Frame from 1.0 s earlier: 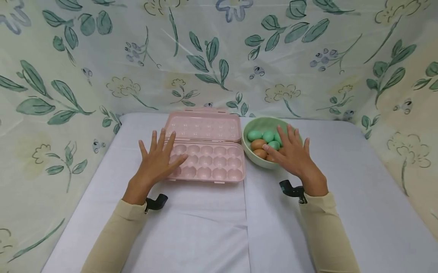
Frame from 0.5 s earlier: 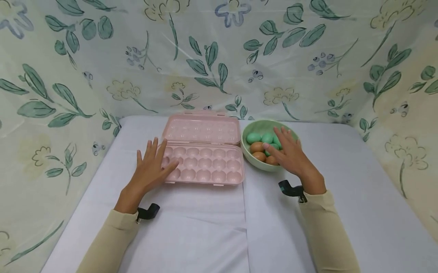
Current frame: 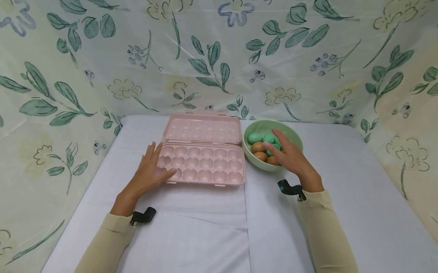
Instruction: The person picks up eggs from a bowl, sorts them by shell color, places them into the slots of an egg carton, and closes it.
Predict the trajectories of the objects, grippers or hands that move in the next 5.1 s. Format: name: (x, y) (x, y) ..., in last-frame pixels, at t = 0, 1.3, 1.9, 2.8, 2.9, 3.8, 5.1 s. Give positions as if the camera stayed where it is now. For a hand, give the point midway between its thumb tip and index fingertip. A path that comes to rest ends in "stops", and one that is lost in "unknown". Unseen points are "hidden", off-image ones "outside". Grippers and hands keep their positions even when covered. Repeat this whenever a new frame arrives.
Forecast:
left hand: (170, 156) (170, 168) stops
right hand: (272, 135) (261, 139) (259, 144) (253, 146) (252, 146) (254, 144) (255, 141)

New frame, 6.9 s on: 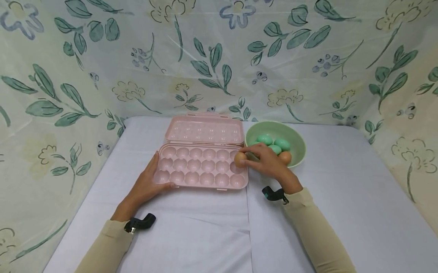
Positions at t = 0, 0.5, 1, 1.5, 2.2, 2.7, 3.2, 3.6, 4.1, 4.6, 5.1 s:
right hand: (244, 157) (242, 159) (241, 162) (241, 163) (249, 153) (255, 150) (259, 152) stops

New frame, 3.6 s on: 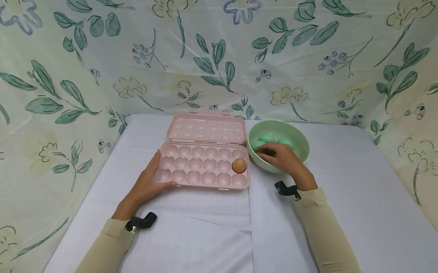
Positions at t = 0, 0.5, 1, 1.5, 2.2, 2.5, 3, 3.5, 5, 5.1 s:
brown egg: (262, 155) (262, 155) (261, 154) (261, 154) (261, 152) (262, 152) (262, 150) (260, 144) (232, 149) (231, 151)
right hand: (261, 153) (261, 154) (261, 154) (261, 154) (263, 151) (265, 148) (267, 144) (266, 138) (237, 143) (235, 144)

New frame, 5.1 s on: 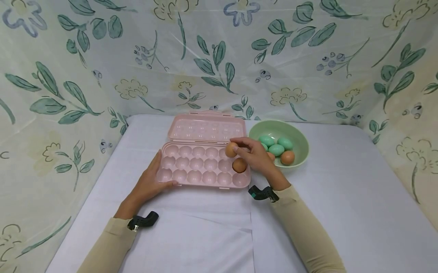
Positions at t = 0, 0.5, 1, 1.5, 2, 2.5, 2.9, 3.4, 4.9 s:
brown egg: (231, 150) (227, 155) (225, 159) (224, 163) stops
right hand: (236, 144) (230, 150) (228, 154) (226, 157) (229, 155) (237, 149) (249, 143) (264, 139) (270, 150)

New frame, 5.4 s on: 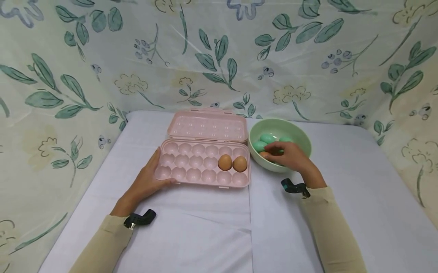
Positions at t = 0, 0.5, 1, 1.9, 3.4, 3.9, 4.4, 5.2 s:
brown egg: (266, 155) (266, 157) (266, 156) (266, 152) (261, 139) (250, 137) (235, 139) (222, 142)
right hand: (267, 154) (267, 156) (266, 155) (270, 149) (266, 134) (254, 131) (240, 134) (225, 137)

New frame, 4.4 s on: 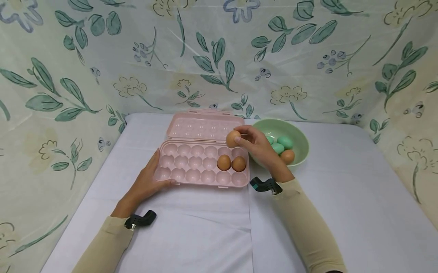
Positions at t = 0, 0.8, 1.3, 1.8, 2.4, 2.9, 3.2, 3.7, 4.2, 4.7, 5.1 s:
brown egg: (233, 139) (221, 142) (216, 146) (213, 150) (211, 155) (209, 160) stops
right hand: (238, 134) (224, 137) (219, 142) (215, 147) (213, 152) (211, 156) (211, 159) (211, 159) (213, 154) (222, 147) (229, 142)

